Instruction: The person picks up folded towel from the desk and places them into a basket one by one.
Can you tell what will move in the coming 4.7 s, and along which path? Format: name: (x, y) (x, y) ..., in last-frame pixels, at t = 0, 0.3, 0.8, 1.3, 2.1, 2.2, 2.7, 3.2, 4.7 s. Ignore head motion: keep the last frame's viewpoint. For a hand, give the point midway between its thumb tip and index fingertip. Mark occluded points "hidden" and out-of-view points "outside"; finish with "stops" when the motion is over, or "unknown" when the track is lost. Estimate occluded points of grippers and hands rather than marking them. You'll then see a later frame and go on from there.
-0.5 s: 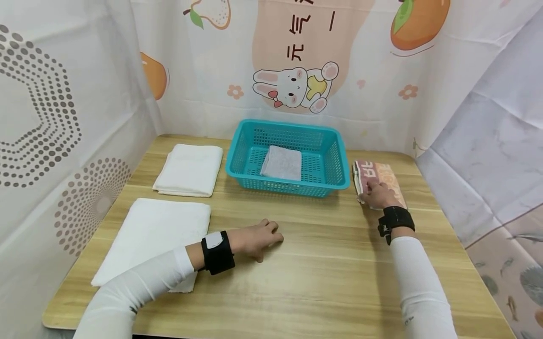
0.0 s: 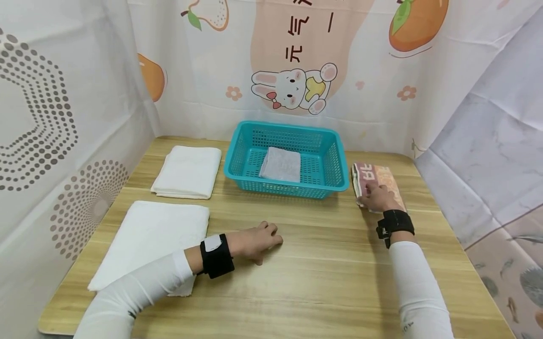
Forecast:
pink and orange lettered towel: (378, 186) (377, 188) (377, 191) (375, 194) (374, 197) (373, 197) (373, 201) (371, 204) (368, 215)
right hand: (370, 192) (369, 195) (369, 201) (368, 202) (366, 204) (366, 204) (364, 207) (364, 212) (358, 224)

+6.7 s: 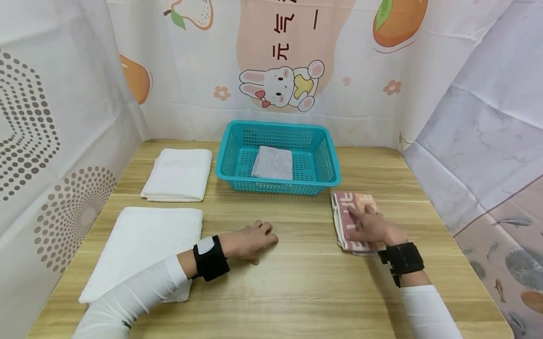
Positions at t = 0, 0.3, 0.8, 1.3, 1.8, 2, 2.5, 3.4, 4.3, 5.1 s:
pink and orange lettered towel: (357, 221) (355, 226) (351, 231) (345, 235) (336, 237) (331, 238) (320, 239) (306, 238) (295, 238) (290, 238)
left hand: (272, 255) (272, 255) (272, 255) (272, 255) (273, 255) (273, 255) (273, 255) (273, 250) (275, 250) (269, 244)
right hand: (353, 222) (351, 226) (345, 233) (337, 237) (329, 240) (325, 240) (314, 240) (298, 240) (286, 240) (292, 231)

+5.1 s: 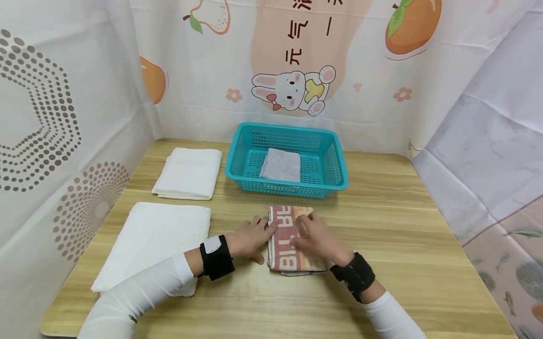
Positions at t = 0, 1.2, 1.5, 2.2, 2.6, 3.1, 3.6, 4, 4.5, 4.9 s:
pink and orange lettered towel: (296, 239) (286, 244) (286, 238) (290, 210) (293, 168) (295, 140) (287, 156) (286, 163) stops
left hand: (275, 244) (289, 228) (278, 221) (287, 199) (288, 162) (291, 138) (283, 153) (283, 163) (280, 169) (280, 169)
right hand: (298, 232) (305, 230) (304, 230) (308, 205) (313, 166) (313, 143) (303, 158) (301, 167) stops

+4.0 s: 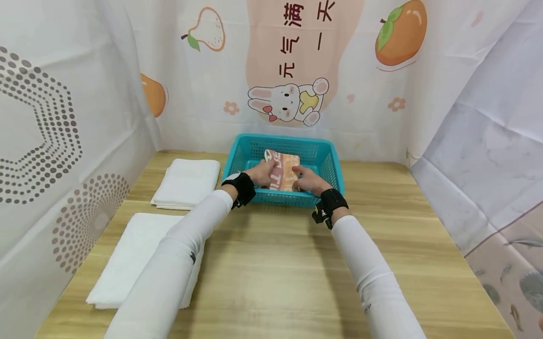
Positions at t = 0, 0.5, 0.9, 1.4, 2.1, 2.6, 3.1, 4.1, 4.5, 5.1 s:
left hand: (279, 172) (277, 178) (277, 178) (276, 178) (276, 178) (279, 180) (274, 182) unknown
right hand: (297, 176) (296, 179) (296, 180) (296, 182) (295, 184) (296, 187) (298, 184) (288, 198) (286, 209) (287, 225)

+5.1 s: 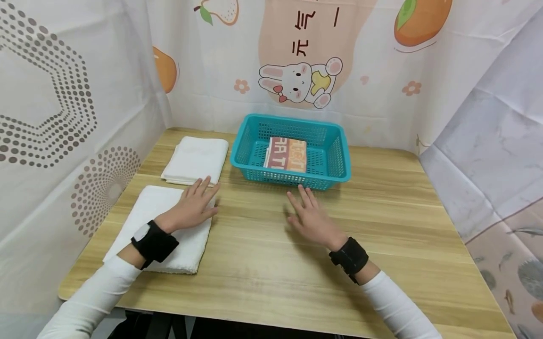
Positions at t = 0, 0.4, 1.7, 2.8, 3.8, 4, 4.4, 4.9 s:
large white folded towel: (165, 228) (165, 228) (166, 230) (170, 232) (186, 236) (193, 236) (203, 236) (217, 236)
left hand: (222, 196) (193, 201) (156, 219) (162, 222) (180, 225) (187, 225) (196, 225) (211, 225)

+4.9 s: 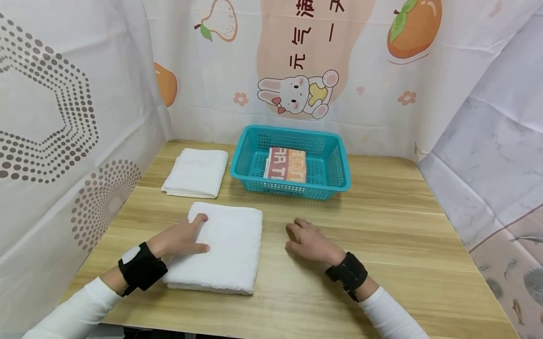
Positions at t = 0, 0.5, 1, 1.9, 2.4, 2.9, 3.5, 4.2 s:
large white folded towel: (217, 247) (233, 248) (249, 248) (279, 248) (280, 248) (279, 250) (281, 232) (289, 151)
left hand: (212, 236) (227, 236) (242, 236) (262, 227) (260, 230) (265, 244) (263, 226) (272, 144)
right hand: (291, 235) (285, 239) (291, 240) (308, 240) (308, 246) (303, 252) (310, 232) (319, 151)

